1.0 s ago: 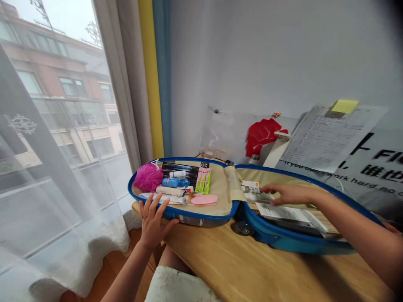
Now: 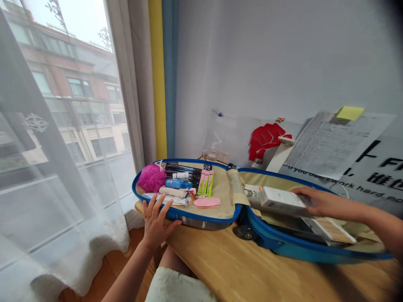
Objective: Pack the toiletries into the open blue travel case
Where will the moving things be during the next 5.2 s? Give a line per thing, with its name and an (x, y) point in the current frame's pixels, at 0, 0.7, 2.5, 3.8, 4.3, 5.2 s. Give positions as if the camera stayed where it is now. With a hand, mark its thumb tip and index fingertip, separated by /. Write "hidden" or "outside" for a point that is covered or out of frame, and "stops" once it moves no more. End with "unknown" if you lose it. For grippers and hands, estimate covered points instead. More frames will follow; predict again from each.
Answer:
long white box: (232, 190) (179, 162) (176, 166) stops
black cylindrical bottle: (291, 225) (291, 225) hidden (163, 195) (165, 198) (168, 196)
left hand: (177, 216)/(172, 199) (178, 216)/(173, 200) (177, 216)/(172, 199) (172, 206)/(172, 187) (172, 202)/(174, 187) (171, 201)/(173, 188)

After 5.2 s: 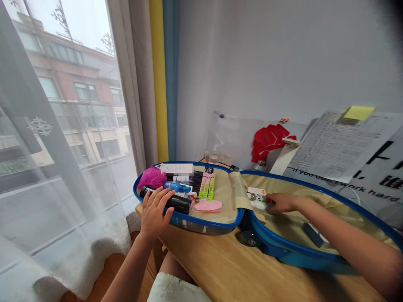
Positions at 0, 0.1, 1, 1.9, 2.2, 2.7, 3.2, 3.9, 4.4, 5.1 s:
white tube with green print: (259, 205) (260, 205) (270, 184) (172, 190) stops
small clear bottle: (257, 197) (257, 197) (257, 197) (257, 197) (259, 200) (261, 202) (261, 201) (194, 175) (174, 176) (180, 178)
right hand: (272, 208)/(269, 205) (272, 208)/(269, 204) (278, 189)/(279, 193) (185, 193)/(181, 191) (211, 177)/(205, 177) (273, 206)/(265, 202) (275, 209)/(267, 202) (201, 178)/(202, 173) (178, 180)/(180, 173) (215, 164)/(214, 165)

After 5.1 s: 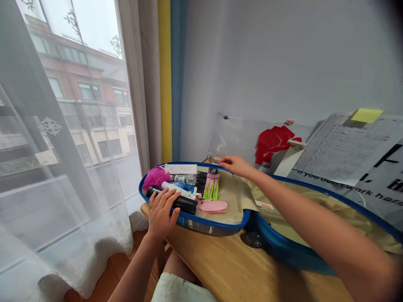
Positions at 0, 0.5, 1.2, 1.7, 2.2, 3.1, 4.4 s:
small flat packet with orange mark: (264, 205) (258, 193) (251, 179) (209, 202) stops
pack of cotton swabs: (355, 241) (355, 241) (355, 241) (355, 241) (355, 241) (355, 241) (300, 196)

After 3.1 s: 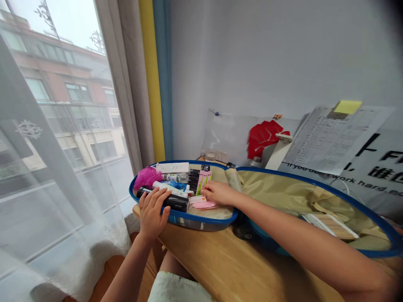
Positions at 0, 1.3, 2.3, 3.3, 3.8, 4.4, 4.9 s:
pack of cotton swabs: (334, 226) (286, 188) (202, 184) stops
white and navy box: (310, 220) (310, 220) (310, 220) (318, 227) (256, 173) (196, 185) (201, 180)
right hand: (201, 192)/(205, 197) (280, 191)/(275, 172) (208, 186)/(200, 169) (306, 221)/(303, 209) (257, 183)/(254, 161) (205, 197)/(194, 179) (213, 191)/(208, 175)

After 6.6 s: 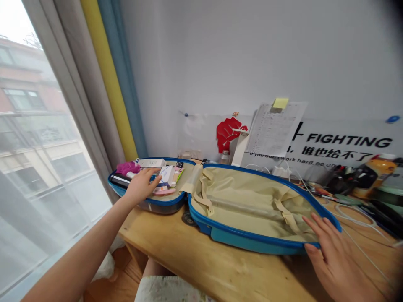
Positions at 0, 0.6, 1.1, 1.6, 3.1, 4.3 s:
blue travel case: (217, 203) (228, 196) stops
pack of cotton swabs: (174, 181) (174, 181) (174, 181) (174, 181) (173, 173) (284, 222)
white and navy box: (166, 175) (174, 172) (241, 187) (285, 222) (277, 215) (277, 215)
left hand: (160, 176)/(159, 171) (172, 176)/(161, 173) (227, 189)/(224, 178) (276, 232)/(267, 211) (180, 177)/(168, 172) (289, 232)/(283, 205)
right hand: (304, 242)/(299, 217) (305, 241)/(296, 219) (306, 241)/(297, 221) (306, 242)/(297, 222) (314, 250)/(308, 221) (317, 251)/(307, 223)

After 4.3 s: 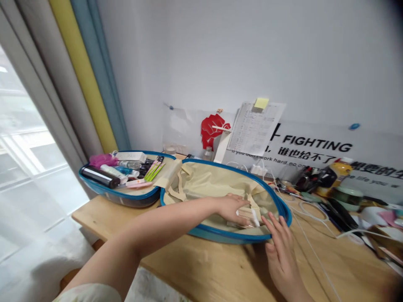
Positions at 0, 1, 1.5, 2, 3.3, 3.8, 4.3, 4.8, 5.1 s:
long white box: (130, 157) (141, 156) (147, 156) (149, 152) (218, 202) (220, 208) (213, 207) (206, 207) (206, 207)
left hand: (249, 225)/(250, 201) (143, 161)/(146, 152) (150, 158)/(153, 150) (151, 156)/(152, 147) (221, 215)/(227, 193) (220, 220)/(224, 202) (202, 213)/(208, 199) (166, 171)/(175, 165) (106, 181)/(119, 168)

